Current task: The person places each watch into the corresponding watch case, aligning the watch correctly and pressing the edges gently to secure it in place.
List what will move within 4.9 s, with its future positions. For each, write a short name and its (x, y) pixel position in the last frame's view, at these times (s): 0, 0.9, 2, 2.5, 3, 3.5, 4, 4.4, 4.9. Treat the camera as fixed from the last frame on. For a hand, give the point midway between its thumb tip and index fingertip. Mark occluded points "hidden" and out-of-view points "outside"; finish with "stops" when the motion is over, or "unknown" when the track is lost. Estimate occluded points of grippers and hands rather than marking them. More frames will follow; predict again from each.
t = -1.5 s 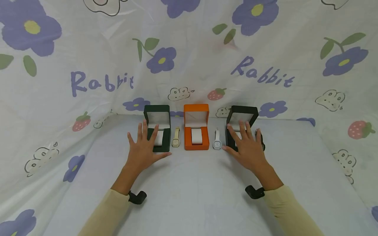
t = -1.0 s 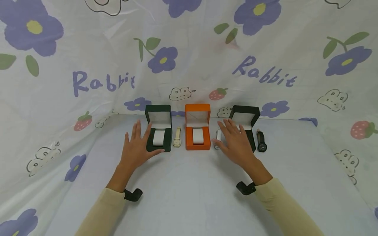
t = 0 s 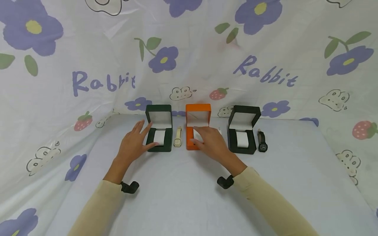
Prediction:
cream square-faced watch: (178, 142) (178, 142) (178, 142) (177, 141) (177, 140) (178, 139) (181, 138) (187, 137) (191, 137)
right hand: (195, 133) (185, 136) (182, 141) (182, 141) (183, 141) (182, 138) (184, 136) (189, 136) (192, 136)

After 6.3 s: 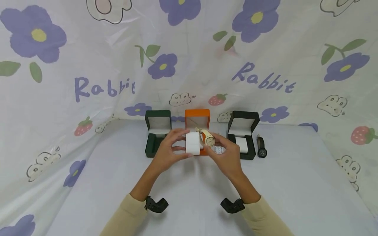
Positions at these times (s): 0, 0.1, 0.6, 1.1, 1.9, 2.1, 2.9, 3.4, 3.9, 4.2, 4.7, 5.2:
cream square-faced watch: (210, 141) (210, 142) (208, 144) (205, 145) (205, 143) (204, 143) (200, 143) (202, 147) stops
white watch cushion: (193, 143) (195, 143) (196, 144) (196, 143) (197, 142) (197, 143) (196, 143) (198, 146) stops
right hand: (208, 138) (208, 139) (207, 141) (205, 143) (208, 142) (207, 142) (205, 143) (205, 145) (206, 146) stops

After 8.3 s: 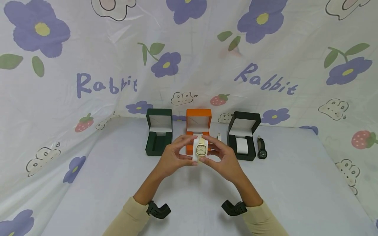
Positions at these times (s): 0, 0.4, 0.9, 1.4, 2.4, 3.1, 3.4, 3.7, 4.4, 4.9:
cream square-faced watch: (201, 150) (200, 151) (200, 150) (197, 150) (179, 145) (167, 139) (164, 137) (162, 136) (160, 136) (158, 135)
white watch cushion: (200, 149) (199, 150) (199, 150) (196, 150) (179, 148) (167, 142) (164, 140) (162, 139) stops
left hand: (199, 147) (199, 147) (199, 147) (196, 147) (180, 145) (169, 139) (166, 137) (164, 136) (162, 136) (161, 137)
right hand: (203, 145) (202, 146) (202, 146) (200, 147) (185, 145) (175, 140) (173, 138) (171, 136) (168, 137) (167, 136)

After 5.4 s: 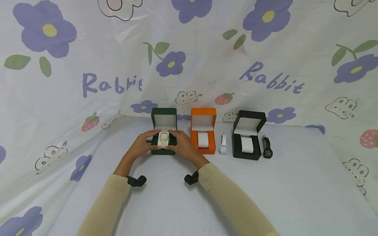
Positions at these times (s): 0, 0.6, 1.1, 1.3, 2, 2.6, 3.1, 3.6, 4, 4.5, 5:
dark green watch case: (164, 131) (164, 131) (164, 131) (164, 131) (163, 133) (164, 135) (163, 137) stops
right hand: (172, 137) (179, 124) (179, 116) (178, 115) (175, 115) (174, 119) (173, 126) (172, 128) (172, 131) (172, 136) (172, 138)

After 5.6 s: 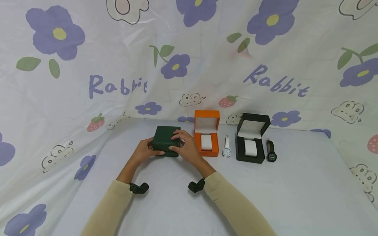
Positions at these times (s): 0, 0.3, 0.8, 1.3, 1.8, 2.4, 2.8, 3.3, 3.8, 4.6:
left hand: (166, 142) (167, 142) (167, 142) (167, 143) (165, 139) (165, 135) (170, 132) (180, 132) (188, 134) (201, 137)
right hand: (176, 141) (176, 141) (175, 142) (175, 142) (177, 140) (191, 134) (200, 135) (211, 135) (221, 135) (229, 137)

